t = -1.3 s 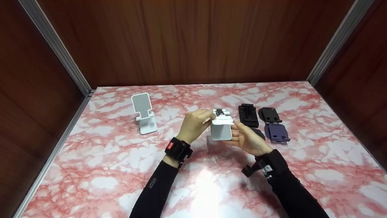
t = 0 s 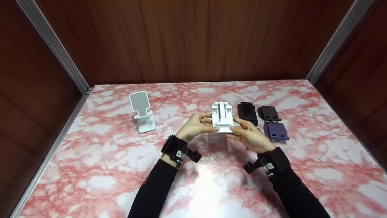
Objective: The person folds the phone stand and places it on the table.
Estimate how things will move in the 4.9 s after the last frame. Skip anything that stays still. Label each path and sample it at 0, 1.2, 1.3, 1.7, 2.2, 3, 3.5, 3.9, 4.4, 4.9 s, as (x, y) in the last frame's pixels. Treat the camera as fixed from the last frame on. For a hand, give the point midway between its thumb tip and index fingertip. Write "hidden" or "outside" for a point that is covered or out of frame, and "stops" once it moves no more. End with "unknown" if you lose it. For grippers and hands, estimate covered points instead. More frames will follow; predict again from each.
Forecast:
left hand: (221, 122) (225, 115) (225, 115) (226, 117) (224, 117) (223, 100) (200, 112) (173, 105) (133, 99) (132, 104)
right hand: (231, 120) (256, 111) (256, 110) (255, 112) (254, 114) (247, 112) (243, 114) unknown

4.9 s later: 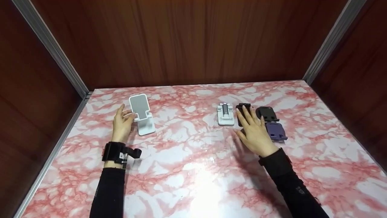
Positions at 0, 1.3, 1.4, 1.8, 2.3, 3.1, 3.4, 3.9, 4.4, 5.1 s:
white folding phone stand: (142, 114) (172, 119) (178, 122) (195, 130) (202, 134) (200, 136) (202, 138) (207, 137) (210, 132) hidden
left hand: (132, 107) (166, 112) (171, 114) (188, 121) (196, 125) (195, 124) (196, 126) (203, 133) (199, 122) unknown
right hand: (238, 117) (229, 124) (227, 125) (217, 132) (215, 140) (213, 143) (213, 140) (217, 131) (219, 129) unknown

